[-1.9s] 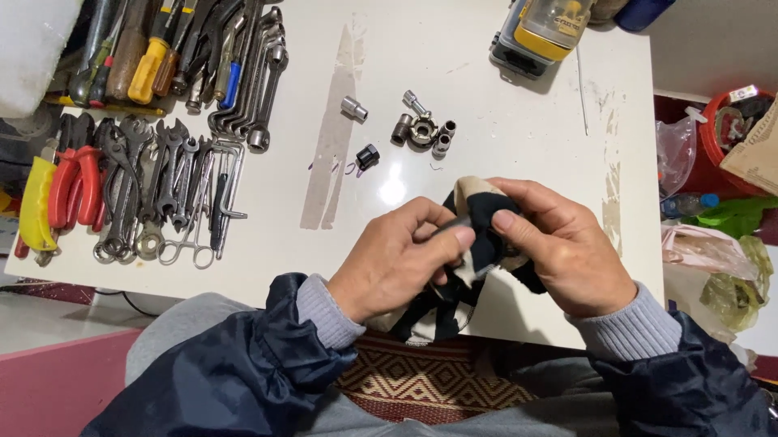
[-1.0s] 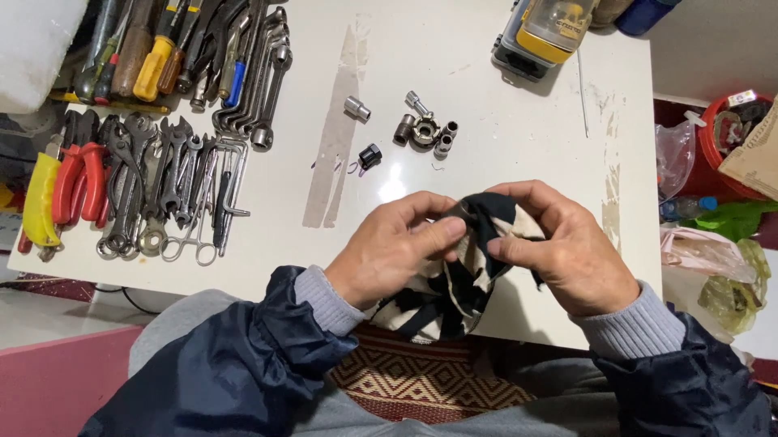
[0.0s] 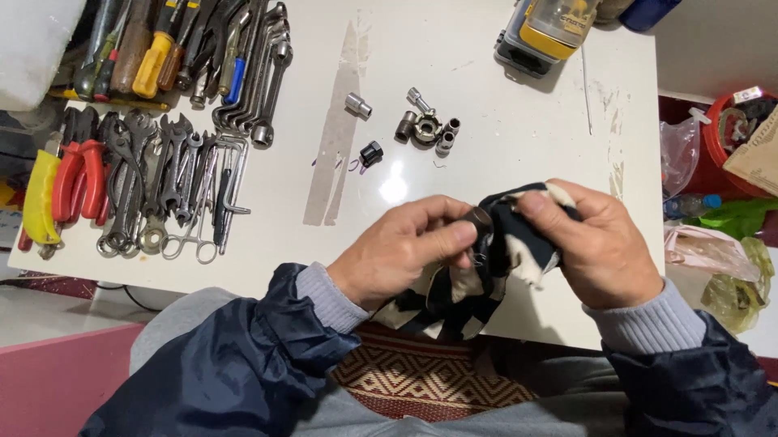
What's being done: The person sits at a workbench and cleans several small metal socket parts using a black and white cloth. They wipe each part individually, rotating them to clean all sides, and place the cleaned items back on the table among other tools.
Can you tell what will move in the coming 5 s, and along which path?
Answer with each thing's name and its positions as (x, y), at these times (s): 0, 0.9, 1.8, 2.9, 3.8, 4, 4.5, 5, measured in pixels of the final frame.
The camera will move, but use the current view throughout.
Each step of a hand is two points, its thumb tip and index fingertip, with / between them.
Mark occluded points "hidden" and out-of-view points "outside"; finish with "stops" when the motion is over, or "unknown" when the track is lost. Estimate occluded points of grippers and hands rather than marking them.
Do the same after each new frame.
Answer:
black and white cloth: (486, 257) (469, 261) (461, 265) (459, 267) (469, 258) (467, 253) (452, 266) (472, 250)
dark metal socket: (475, 226) (422, 184) (446, 194) hidden (461, 210) (459, 200) (453, 209) (442, 199)
left hand: (470, 233)/(482, 228) (418, 177)/(433, 165) (447, 205)/(439, 194) (454, 214)/(454, 223) (466, 228)/(468, 196) (462, 216)/(461, 188) (451, 206)/(455, 198) (445, 197)/(456, 167)
right hand: (524, 200)/(522, 228) (487, 224)/(493, 220) (489, 214)/(473, 192) (479, 226)/(479, 213) (499, 223)/(498, 201) (505, 212)/(504, 198) (477, 227)/(478, 208) (527, 195)/(530, 168)

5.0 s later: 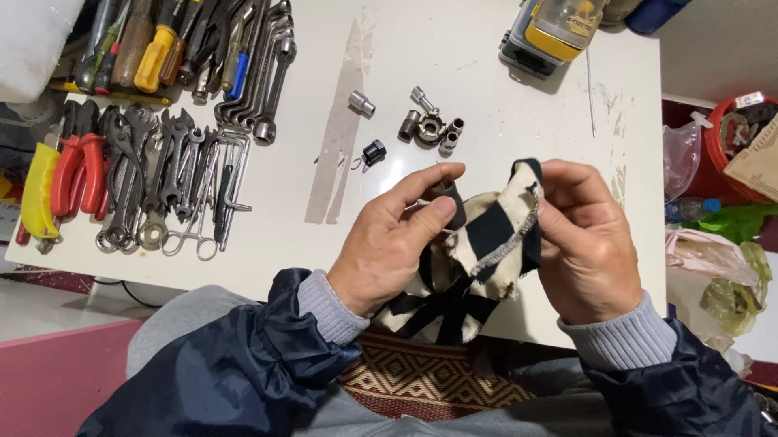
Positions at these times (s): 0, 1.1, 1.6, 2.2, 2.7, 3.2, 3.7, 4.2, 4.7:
black and white cloth: (477, 255) (452, 270) (452, 272) (464, 271) (465, 269) (459, 266) (478, 264) stops
dark metal socket: (447, 204) hidden hidden hidden hidden hidden hidden (463, 204) (438, 199)
left hand: (451, 202)/(462, 172) (459, 233)/(452, 218) (466, 226)/(461, 219) (464, 221)/(458, 216) (463, 218)/(451, 235) (458, 209)/(447, 233) (467, 230)/(457, 229) (456, 210)/(470, 197) (440, 195)/(451, 209)
right hand: (534, 201)/(537, 174) (472, 247)/(472, 194) (485, 240)/(486, 204) (490, 226)/(474, 200) (492, 235)/(475, 206) (486, 234)/(467, 204) (490, 205)/(471, 222) (500, 211)/(494, 182) (506, 212)/(498, 186)

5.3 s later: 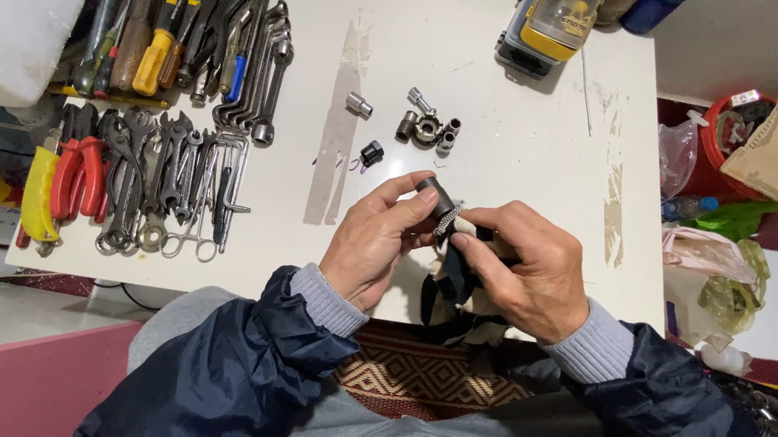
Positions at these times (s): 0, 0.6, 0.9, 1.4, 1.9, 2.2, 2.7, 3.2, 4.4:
black and white cloth: (462, 277) (463, 279) (464, 279) (481, 266) (460, 268) (473, 264) (491, 270) (491, 285) (513, 246)
dark metal socket: (435, 198) (453, 213) (452, 215) (449, 199) (441, 204) (454, 206) (427, 169) (399, 35) outside
left hand: (432, 193)/(437, 178) (452, 214)/(442, 200) (451, 220)/(439, 200) (447, 203)/(436, 187) (455, 218)/(445, 207) (460, 220)/(448, 194) (438, 176)/(420, 155) (412, 48)/(399, 36) outside
right hand: (457, 235)/(460, 216) (479, 230)/(485, 225) (475, 235)/(480, 228) (506, 204)/(506, 188) (469, 233)/(461, 199) (486, 222)/(481, 176) (508, 223)/(510, 177) (466, 304)/(455, 247) (461, 259)/(454, 238)

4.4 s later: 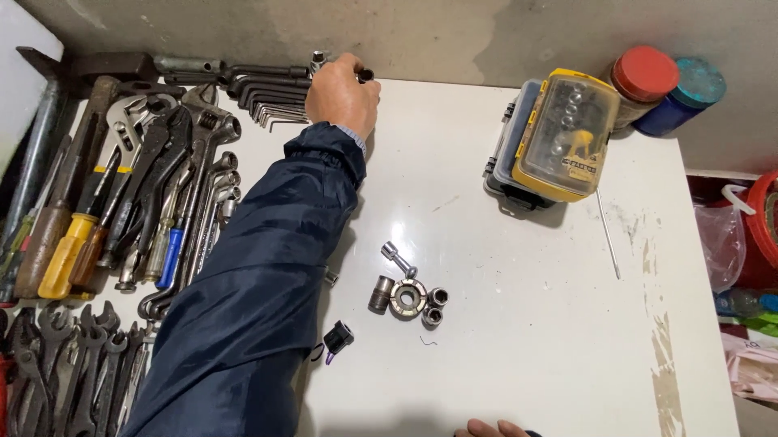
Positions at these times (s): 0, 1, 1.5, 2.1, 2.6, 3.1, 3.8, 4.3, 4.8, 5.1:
black and white cloth: (532, 433) (532, 433) (532, 433) (532, 433) (532, 433) (532, 433) outside outside outside outside
tarnished steel socket: (382, 294) (382, 294) (382, 294) (382, 294) (382, 294) (383, 290) (376, 270) outside outside hidden
left hand: (370, 86)/(360, 72) (363, 79)/(355, 61) (361, 78)/(354, 60) (367, 77)/(354, 59) (381, 169)/(374, 162) (381, 310)/(361, 295) (368, 288)/(357, 291) outside outside outside
right hand: outside/(455, 422) (499, 386)/(490, 368) (489, 386)/(480, 368) outside/(450, 436) outside outside outside/(497, 418) outside/(561, 417) outside outside

